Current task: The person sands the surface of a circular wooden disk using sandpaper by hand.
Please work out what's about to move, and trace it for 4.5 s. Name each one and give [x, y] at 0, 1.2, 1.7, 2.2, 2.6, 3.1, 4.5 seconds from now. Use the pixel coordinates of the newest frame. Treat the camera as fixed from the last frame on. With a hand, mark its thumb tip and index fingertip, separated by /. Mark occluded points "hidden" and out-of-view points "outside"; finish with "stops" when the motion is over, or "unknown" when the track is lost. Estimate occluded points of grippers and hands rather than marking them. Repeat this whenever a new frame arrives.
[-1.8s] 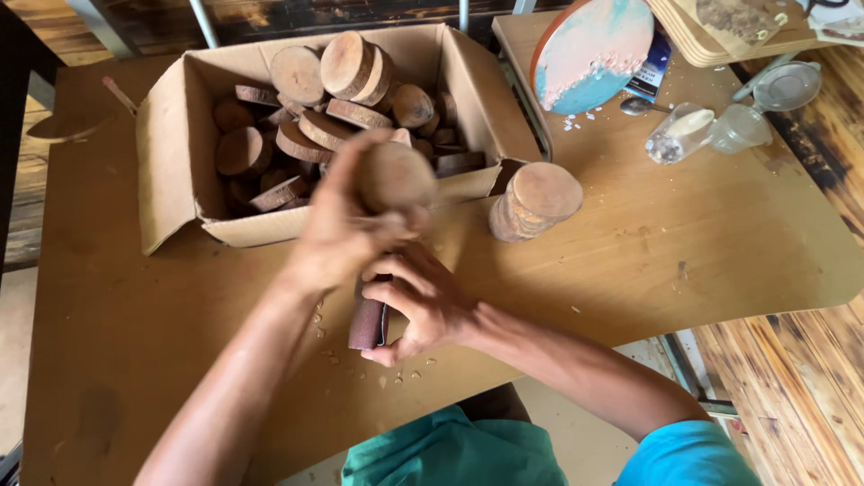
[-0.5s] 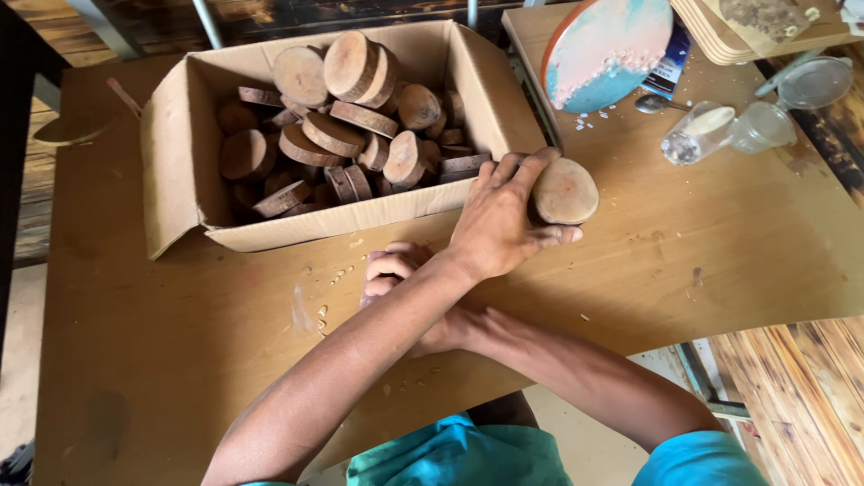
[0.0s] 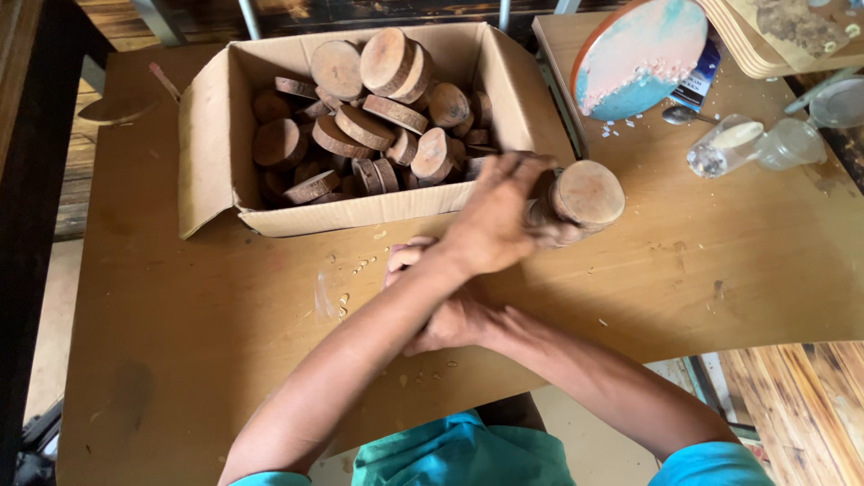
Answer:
brown wooden disk: [363, 127] [353, 139] [381, 185] [388, 238] [417, 278] [423, 271] [426, 288]
maroon sandpaper block: hidden [393, 288] [407, 284] [448, 263] [426, 266] [426, 279] [434, 247]
left hand: [559, 241]/[556, 162] [344, 129]/[326, 117] [364, 196]/[369, 153] [393, 278]/[354, 199] [387, 296]/[404, 240] [398, 229]/[435, 244] [417, 245]/[435, 264]
right hand: [377, 343]/[389, 296] [378, 333]/[389, 281] [398, 338]/[410, 273] [445, 324]/[457, 253] [411, 322]/[427, 249] [405, 329]/[420, 262] [424, 287]/[428, 236]

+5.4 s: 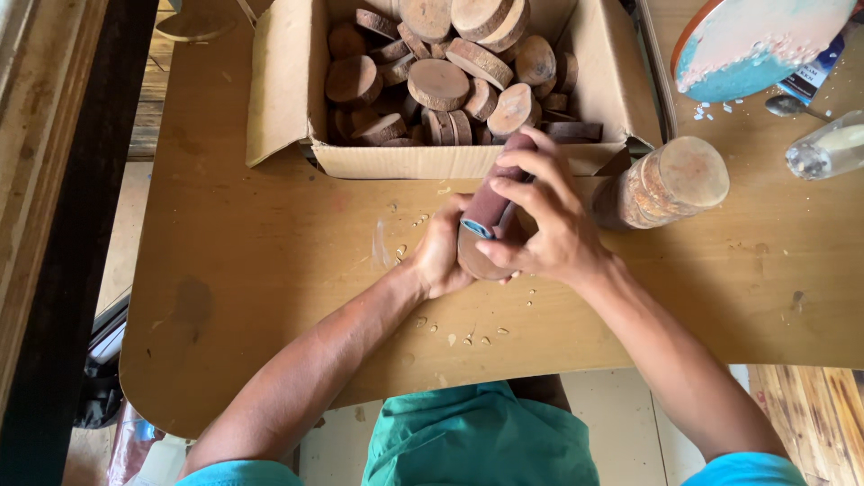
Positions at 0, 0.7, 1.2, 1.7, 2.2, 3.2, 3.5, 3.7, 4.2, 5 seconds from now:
brown wooden disk: [489, 246] [486, 233] [480, 235] [479, 235] [477, 236] [481, 237] [474, 236] [479, 238] stops
maroon sandpaper block: [498, 186] [513, 182] [495, 190] [477, 219] [477, 214] [505, 196] [466, 260] [510, 184] [495, 185] [512, 176]
left hand: [477, 202]/[509, 222] [466, 185]/[501, 192] [469, 197]/[492, 190] [470, 204]/[478, 219] [469, 198]/[480, 213] [472, 197]/[491, 204] [464, 202]/[483, 213] [473, 198]/[491, 209] stops
right hand: [475, 242]/[492, 184] [484, 229]/[521, 178] [472, 237]/[500, 197] [454, 270]/[481, 227] [455, 266]/[483, 222] [488, 242]/[513, 203] [455, 308]/[466, 271] [493, 228]/[517, 188] [471, 225]/[500, 186] [488, 216]/[518, 182]

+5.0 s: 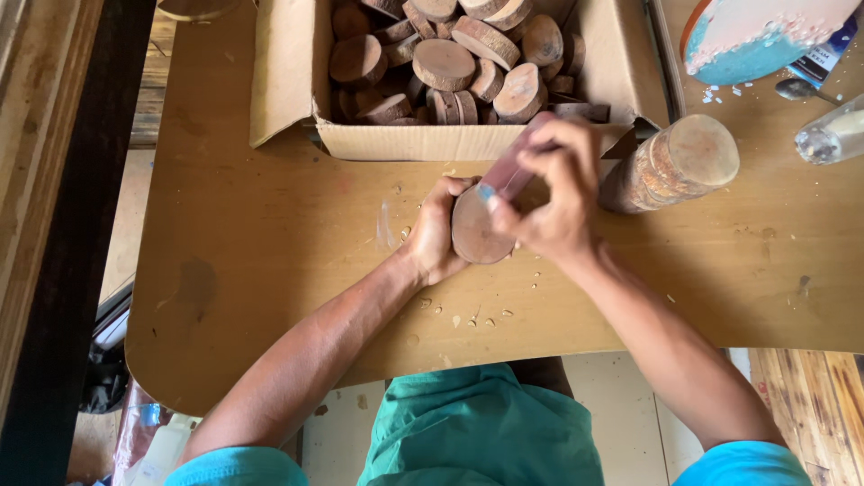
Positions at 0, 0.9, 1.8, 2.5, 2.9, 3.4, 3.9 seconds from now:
maroon sandpaper block: [517, 159] [495, 213] [486, 230] [503, 204] [517, 184] [498, 206] [497, 203]
left hand: [478, 185]/[491, 196] [468, 190]/[490, 196] [464, 187]/[485, 191] [466, 186]/[493, 186] [470, 186]/[496, 190] [483, 186]/[507, 191] [479, 190]/[507, 189]
right hand: [493, 200]/[523, 165] [475, 263]/[495, 221] [468, 283]/[483, 239] [480, 256]/[500, 214] [486, 226]/[512, 183] [471, 245]/[495, 211] [467, 229]/[493, 198]

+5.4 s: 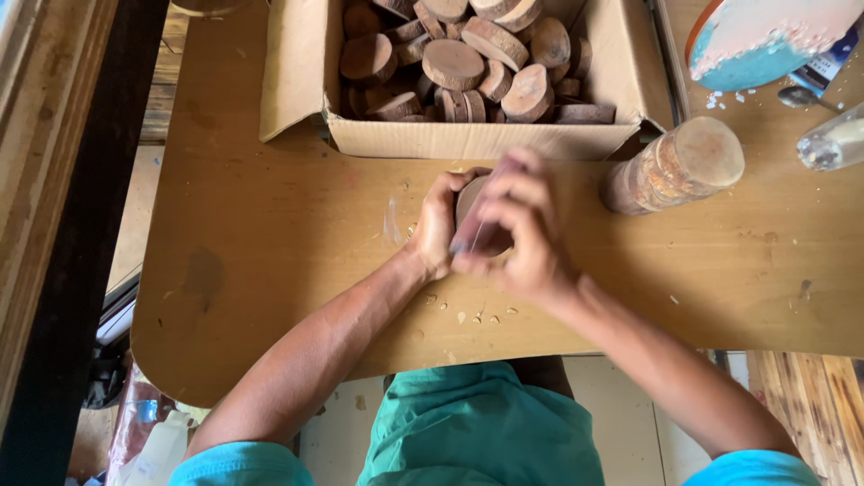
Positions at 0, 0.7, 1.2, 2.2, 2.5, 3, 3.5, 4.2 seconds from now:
maroon sandpaper block: [489, 207] [503, 196] [497, 181] [515, 160] [480, 212] [497, 207] [517, 198] [482, 237]
left hand: [474, 182]/[502, 179] [466, 177]/[498, 174] [469, 182]/[492, 181] [481, 185]/[499, 196] [472, 191]/[488, 199] [472, 181]/[501, 182] stops
right hand: [454, 261]/[481, 208] [483, 243]/[503, 192] [479, 231]/[506, 184] [490, 206]/[525, 167] [468, 270]/[486, 222] [482, 261]/[497, 222] [502, 241]/[521, 201] [466, 295]/[487, 247]

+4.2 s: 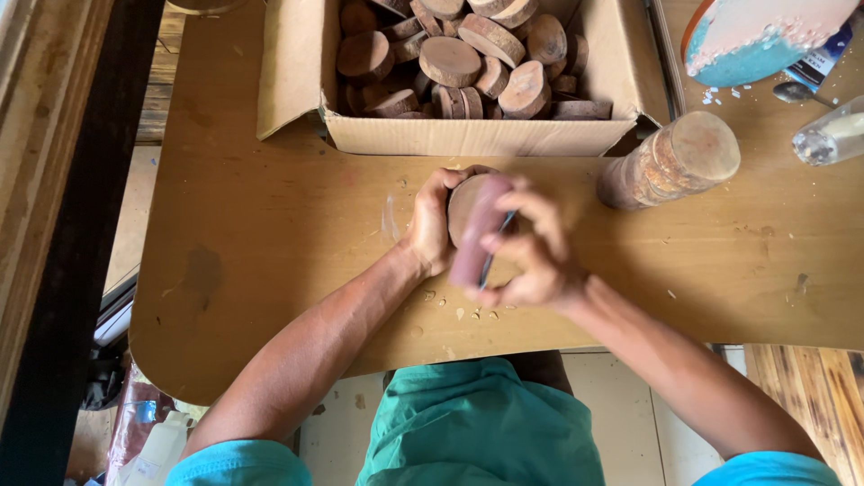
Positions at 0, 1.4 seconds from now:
left hand: [468, 176]/[497, 174] [460, 154]/[494, 155]
right hand: [467, 290]/[487, 242] [461, 296]/[471, 252]

